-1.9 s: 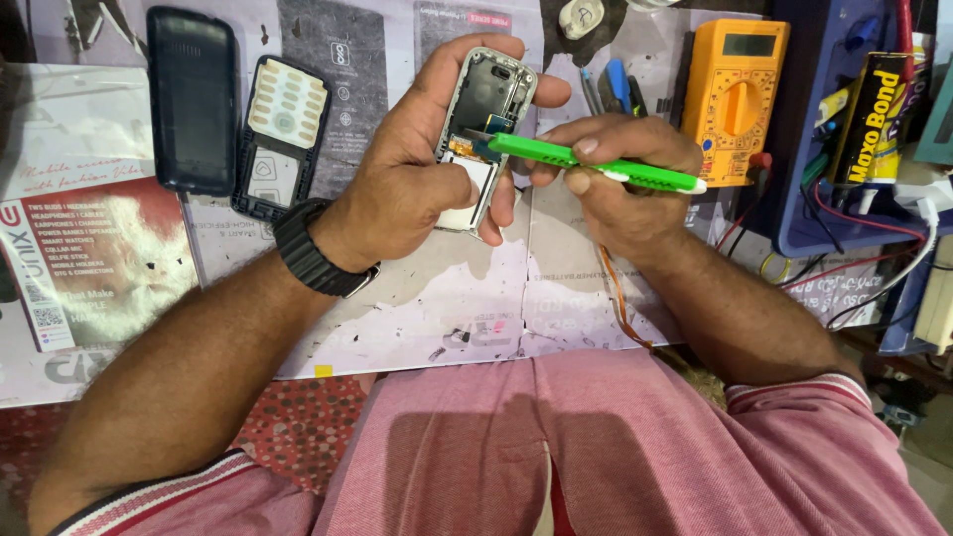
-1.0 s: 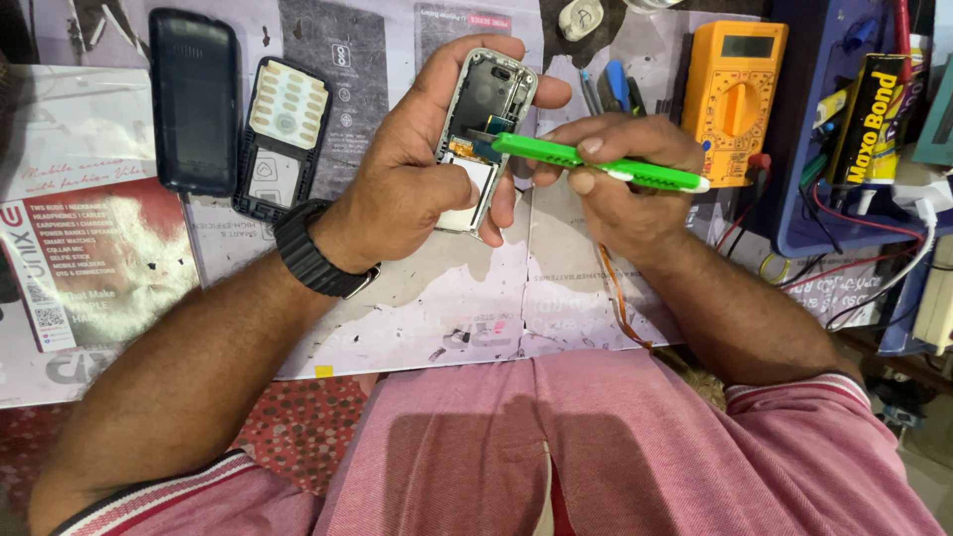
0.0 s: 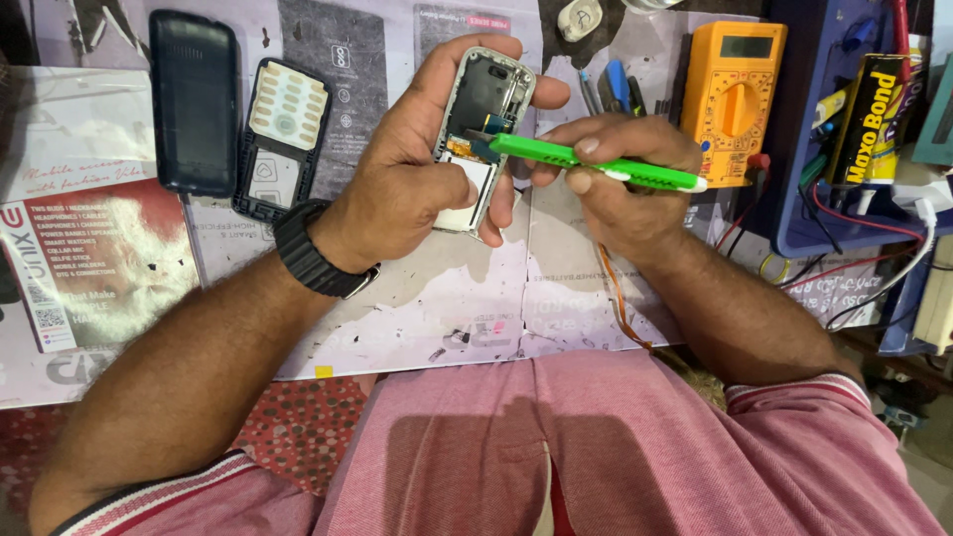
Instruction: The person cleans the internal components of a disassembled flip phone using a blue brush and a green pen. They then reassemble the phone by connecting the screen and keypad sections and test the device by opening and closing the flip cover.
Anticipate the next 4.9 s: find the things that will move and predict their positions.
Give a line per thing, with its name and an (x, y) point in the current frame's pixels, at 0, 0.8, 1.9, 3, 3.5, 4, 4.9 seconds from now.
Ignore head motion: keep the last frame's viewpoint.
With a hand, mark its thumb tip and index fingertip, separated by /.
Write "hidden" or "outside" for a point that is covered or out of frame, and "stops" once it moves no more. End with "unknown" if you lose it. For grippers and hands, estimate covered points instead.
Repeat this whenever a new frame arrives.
white opened phone body: (481, 138) (481, 140) (480, 137) (481, 137) (480, 136) (480, 135) (495, 151)
green utility knife: (596, 164) (593, 169) (595, 170) (595, 169) (598, 167) (597, 168) (644, 162)
left hand: (465, 193)/(502, 46) (463, 194)/(502, 44) (463, 192)/(501, 43) (462, 191)/(501, 41) (467, 188)/(501, 41) (465, 189)/(500, 39) (481, 202)/(531, 44)
right hand: (576, 177)/(590, 151) (572, 181)/(585, 154) (574, 180)/(589, 154) (576, 180)/(589, 154) (579, 177)/(593, 152) (578, 178)/(592, 152) (621, 179)/(637, 146)

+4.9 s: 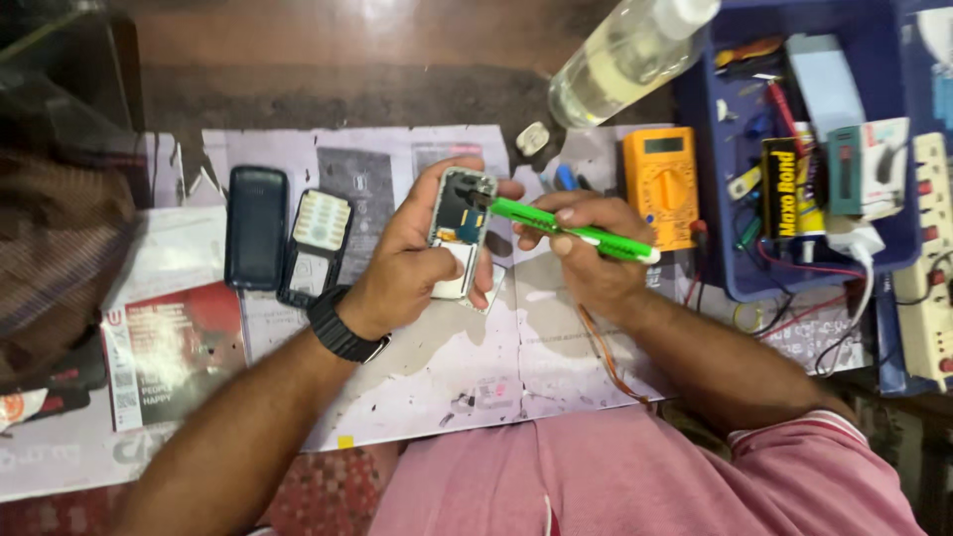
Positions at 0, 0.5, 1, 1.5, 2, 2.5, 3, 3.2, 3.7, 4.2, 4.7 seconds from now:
white opened phone body: (459, 234) (409, 198) (415, 204) (442, 188) (457, 187) (455, 189) (444, 196) (452, 205) (454, 219) (454, 221) (463, 231)
green utility knife: (570, 229) (554, 290) (546, 244) stops
blue toothbrush: (569, 180) (569, 180) (569, 180) (569, 180) (595, 180) (629, 195) (551, 189) (536, 198) (510, 219) (514, 205) (513, 228)
left hand: (452, 272)/(476, 160) (413, 224)/(430, 172) (411, 216)/(437, 208) (441, 225)/(454, 102) (457, 223)/(477, 104) (453, 227)/(472, 105) (447, 231)/(470, 129) (449, 239)/(461, 123) (454, 253)/(466, 147) (454, 258)/(469, 154) (450, 265)/(472, 152)
right hand: (558, 245)/(563, 219) (539, 259)/(531, 250) (634, 218)/(634, 213) (598, 246)/(614, 234) (611, 246)/(630, 241) (649, 241)/(659, 237) (559, 235)/(559, 215) (551, 236)/(536, 216) (538, 239)/(510, 224) (531, 235)/(507, 222) (544, 242)/(521, 233)

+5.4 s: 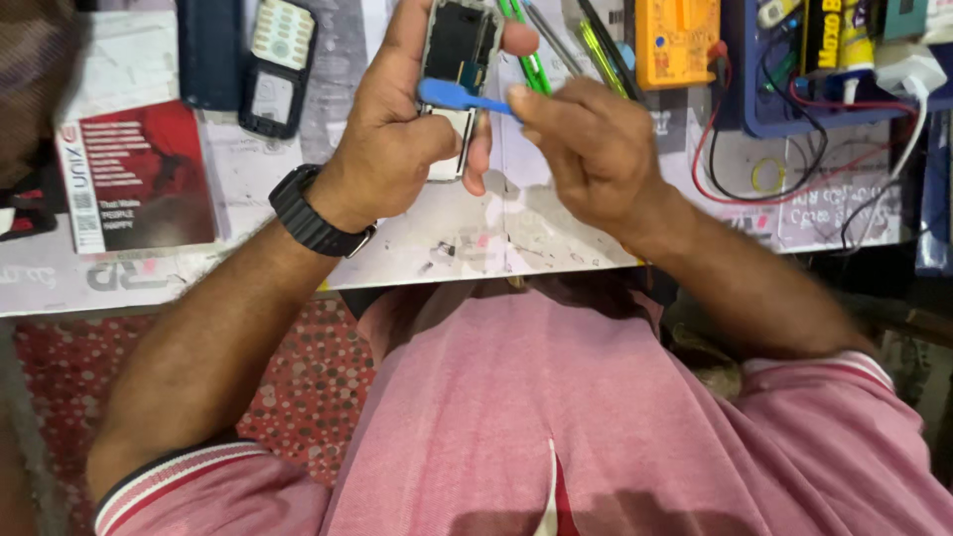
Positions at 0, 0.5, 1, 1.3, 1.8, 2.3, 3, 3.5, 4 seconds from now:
white opened phone body: (453, 89) (452, 92) (449, 96) (450, 89) (439, 80) (445, 81) (429, 87) (435, 87) (429, 81)
blue toothbrush: (511, 109) (508, 100) (499, 120) (501, 113) (509, 91) (501, 102) (516, 100) (501, 111) (514, 74)
right hand: (531, 116)/(519, 86) (535, 108)/(517, 83) (528, 111)/(508, 81) (516, 125)/(505, 93) (525, 111)/(511, 76) (520, 105)/(508, 72) (527, 114)/(525, 79) (521, 115)/(511, 83) (545, 96)/(528, 58)

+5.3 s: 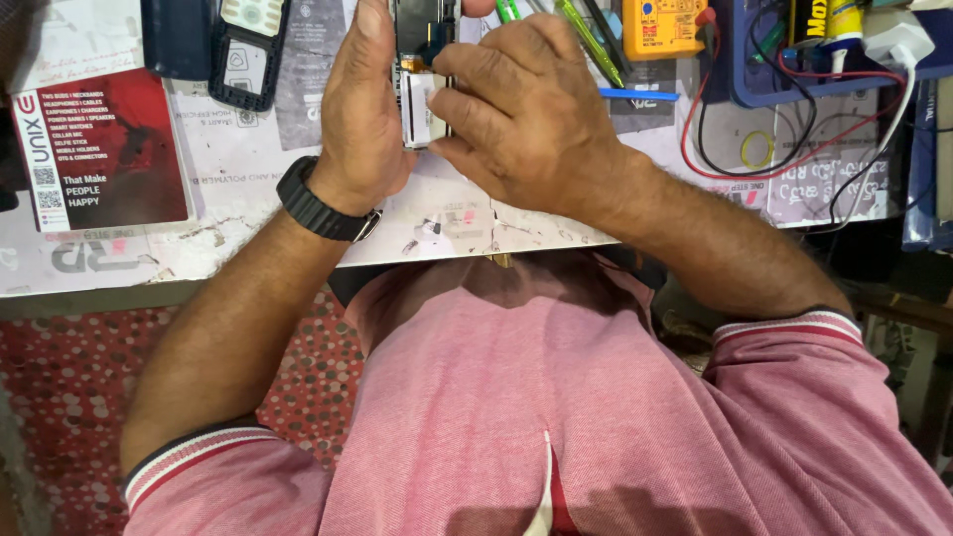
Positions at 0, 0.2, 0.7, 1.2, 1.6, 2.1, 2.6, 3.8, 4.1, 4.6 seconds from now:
white opened phone body: (426, 63) (427, 63) (442, 75) (431, 70) (354, 27) (370, 41) (457, 30) (401, 5) (408, 9) (426, 25)
flat phone battery: (469, 69) (469, 69) (469, 69) (469, 69) (449, 79) (479, 70) (518, 64) (530, 17) (515, 48) (485, 42)
left hand: (354, 5)/(453, 19) (353, 5)/(459, 20) (361, 19)/outside (431, 49)/outside outside (377, 18)/outside (472, 67)/(437, 5) outside outside outside
right hand: (453, 148)/(446, 102) (460, 140)/(446, 100) (478, 41)/(475, 9) (495, 5)/(516, 30) (436, 115)/(443, 40) (470, 67)/(461, 51) outside/(490, 49) (550, 44)/(558, 16) (502, 80)/(533, 2) (503, 45)/(497, 11)

